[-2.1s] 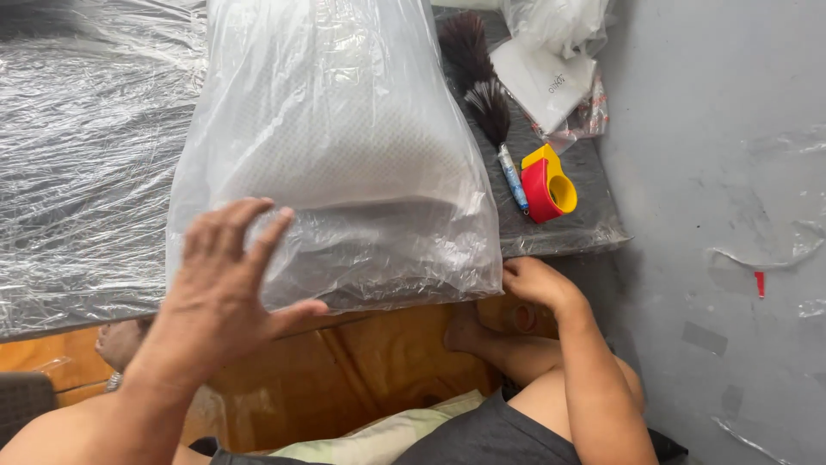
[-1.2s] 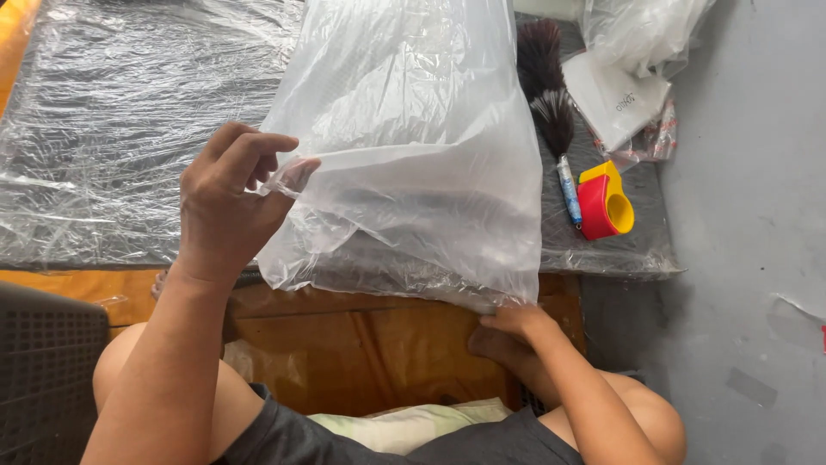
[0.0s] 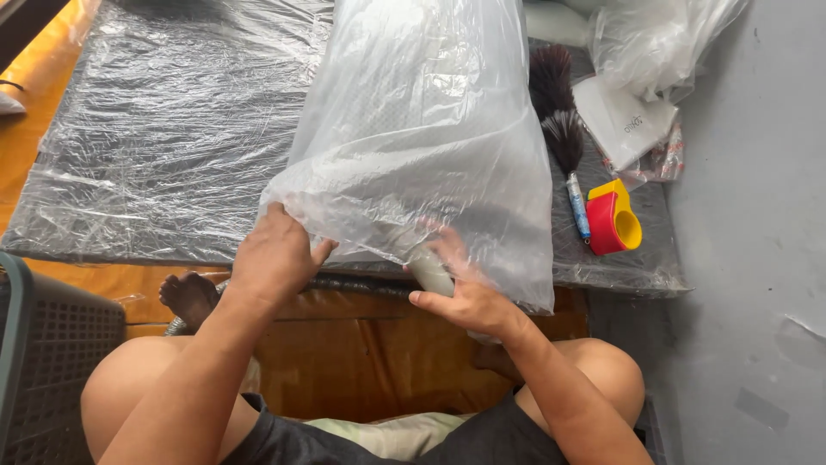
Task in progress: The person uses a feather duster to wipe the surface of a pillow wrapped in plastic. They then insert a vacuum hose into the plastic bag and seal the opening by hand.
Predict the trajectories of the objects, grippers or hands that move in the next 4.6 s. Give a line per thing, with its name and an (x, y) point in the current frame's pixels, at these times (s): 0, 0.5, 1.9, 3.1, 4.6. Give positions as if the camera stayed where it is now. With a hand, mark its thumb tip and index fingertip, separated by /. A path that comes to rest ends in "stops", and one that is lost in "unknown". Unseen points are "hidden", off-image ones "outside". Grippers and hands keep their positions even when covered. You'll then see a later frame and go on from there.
pillow in translucent plastic bag: (421, 139) (442, 139) (444, 138) (448, 139) (448, 144)
vacuum hose with grey nozzle: (441, 287) (489, 269) (417, 319) (417, 325) (410, 334)
left hand: (333, 241)/(291, 226) (399, 224)/(375, 225) (366, 251)/(377, 228) (387, 248)/(376, 238) (377, 253)/(383, 251)
right hand: (403, 298)/(417, 250) (437, 246)/(463, 190) (402, 310)/(415, 268) (399, 298)/(410, 243) (392, 299)/(412, 249)

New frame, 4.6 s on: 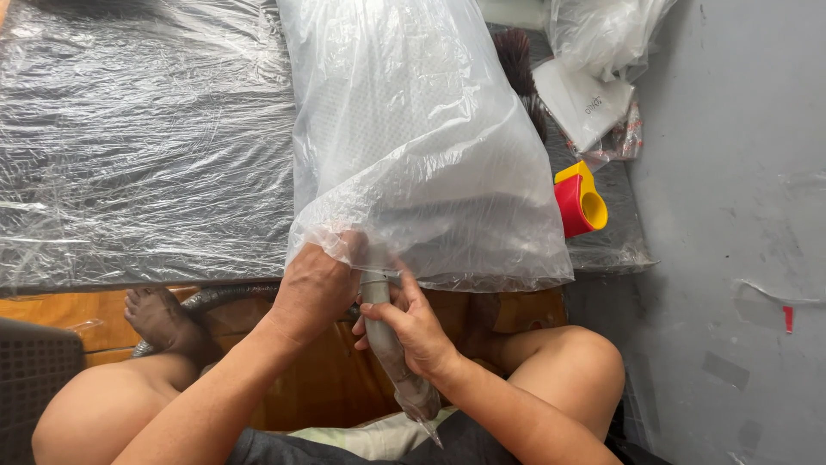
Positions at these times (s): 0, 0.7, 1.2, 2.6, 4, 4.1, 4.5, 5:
pillow in translucent plastic bag: (410, 139) (410, 141) (410, 138) (412, 121) (408, 129) stops
vacuum hose with grey nozzle: (386, 338) (381, 344) (381, 338) (397, 321) (391, 323) stops
left hand: (347, 257)/(352, 255) (362, 259)/(365, 243) (365, 258)/(362, 249) (383, 233)/(366, 247) (363, 249)/(362, 259) (366, 248)/(361, 257) (378, 242)/(361, 262) (367, 244)/(357, 255)
right hand: (365, 305)/(382, 251) (361, 314)/(385, 281) (360, 310)/(375, 273) (383, 271)/(403, 263) (388, 270)/(401, 262) (393, 261)/(397, 262) (410, 257)/(406, 257) (370, 292)/(397, 252)

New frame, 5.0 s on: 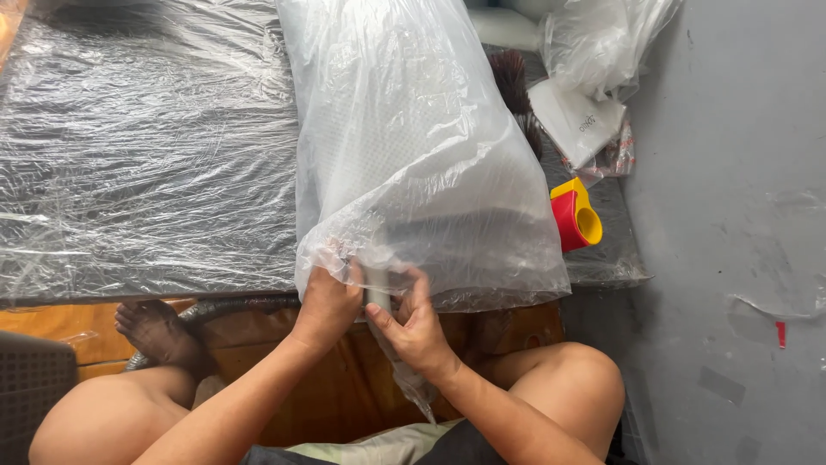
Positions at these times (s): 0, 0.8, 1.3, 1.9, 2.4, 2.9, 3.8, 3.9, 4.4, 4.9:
left hand: (367, 257)/(357, 268) (372, 259)/(350, 269) (373, 262)/(353, 273) (373, 271)/(360, 273) (372, 283)/(363, 281) (314, 230)/(299, 254) (388, 252)/(370, 267) (385, 255)/(369, 265) (395, 252)/(389, 265) (375, 253)/(371, 258)
right hand: (370, 305)/(397, 265) (380, 292)/(399, 259) (374, 299)/(398, 288) (381, 283)/(416, 254) (379, 285)/(403, 264) (376, 285)/(399, 273) (366, 284)/(397, 250) (368, 286)/(400, 251) (374, 279)/(399, 254) (400, 265)/(400, 252)

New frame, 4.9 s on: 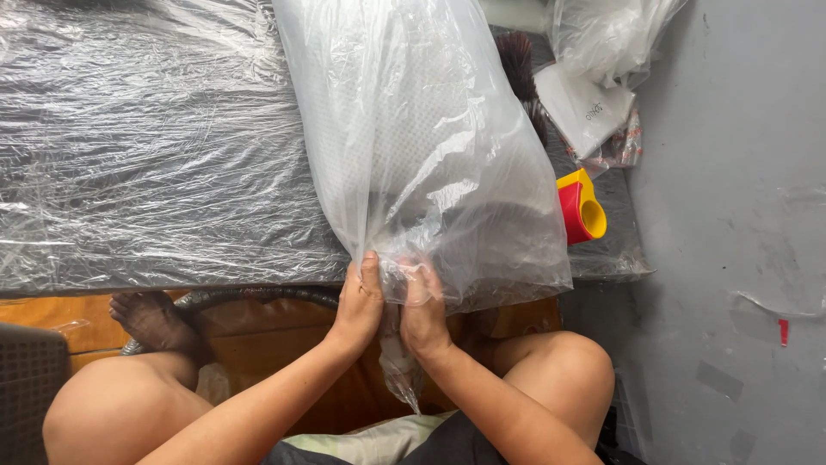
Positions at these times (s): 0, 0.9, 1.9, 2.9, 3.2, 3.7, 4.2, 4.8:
pillow in translucent plastic bag: (416, 145) (409, 146) (411, 139) (412, 129) (414, 133) (406, 138) (404, 142) (401, 128)
left hand: (372, 246)/(368, 250) (411, 253)/(380, 241) (398, 260)/(388, 268) (394, 262)/(390, 262) (408, 251)/(396, 257) (410, 266)/(388, 255) (401, 270)/(384, 262) (408, 272)/(383, 254)
right hand: (398, 259)/(398, 245) (424, 248)/(433, 243) (466, 256)/(485, 227) (408, 315)/(414, 260) (412, 285)/(400, 279) (539, 235)/(574, 221) (484, 245)/(485, 241) (423, 258)/(424, 237)

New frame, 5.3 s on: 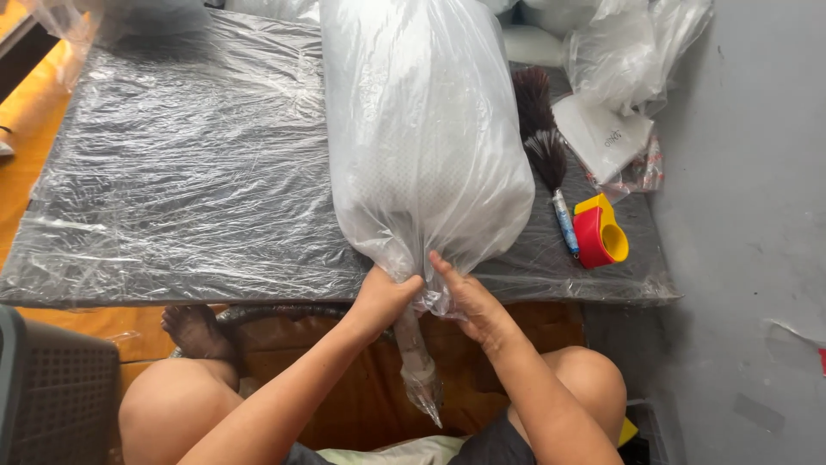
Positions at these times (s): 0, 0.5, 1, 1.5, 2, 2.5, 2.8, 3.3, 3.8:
pillow in translucent plastic bag: (426, 142) (417, 127) (418, 124) (414, 122) (417, 121) (420, 120) (426, 121) (427, 124) (419, 136)
left hand: (430, 278)/(412, 263) (428, 269)/(404, 267) (408, 276)/(381, 277) (403, 286)/(380, 278) (406, 292)/(388, 293) (406, 307)/(400, 311) (420, 310)/(424, 317) (384, 362)/(368, 338) outside
right hand: (428, 251)/(420, 267) (383, 252)/(382, 268) (377, 252)/(372, 260) (370, 256)/(358, 267) (380, 254)/(376, 264) (389, 250)/(394, 254) (397, 241)/(401, 242) (397, 257)/(400, 261) (399, 258)/(406, 261)

